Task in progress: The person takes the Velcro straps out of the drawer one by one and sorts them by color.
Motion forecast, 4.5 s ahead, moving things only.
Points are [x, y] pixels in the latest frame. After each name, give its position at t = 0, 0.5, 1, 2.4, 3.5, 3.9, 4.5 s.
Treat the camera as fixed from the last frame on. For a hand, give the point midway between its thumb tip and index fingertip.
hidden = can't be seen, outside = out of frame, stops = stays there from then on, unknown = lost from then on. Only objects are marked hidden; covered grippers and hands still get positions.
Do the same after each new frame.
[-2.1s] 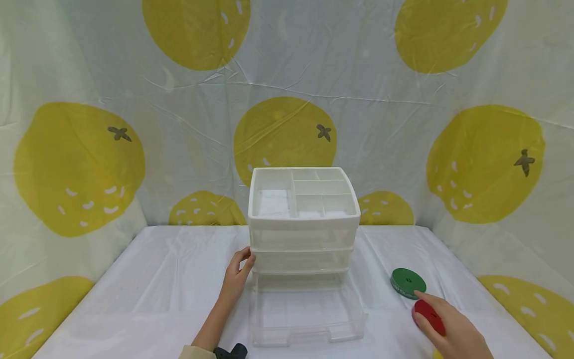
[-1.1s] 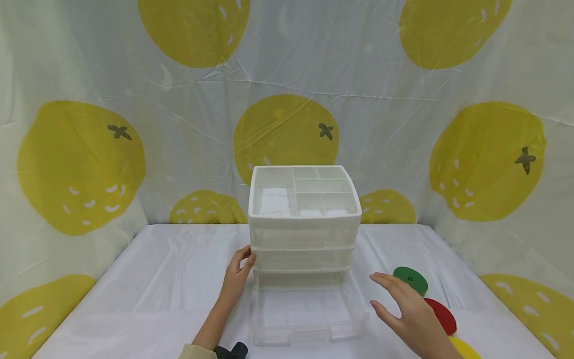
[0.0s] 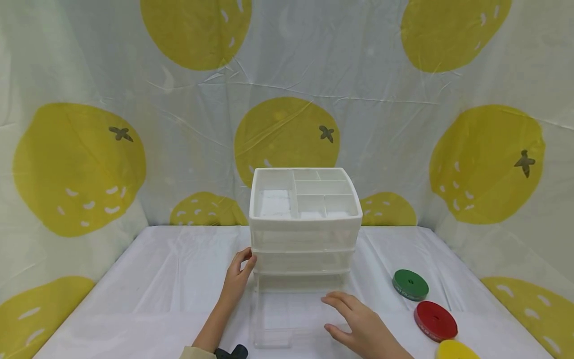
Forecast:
clear plastic drawer: [308, 314] [308, 314] [307, 315] [302, 294] [299, 283] stops
right hand: [330, 317] [329, 329] [330, 330] [321, 300] [316, 280] stops

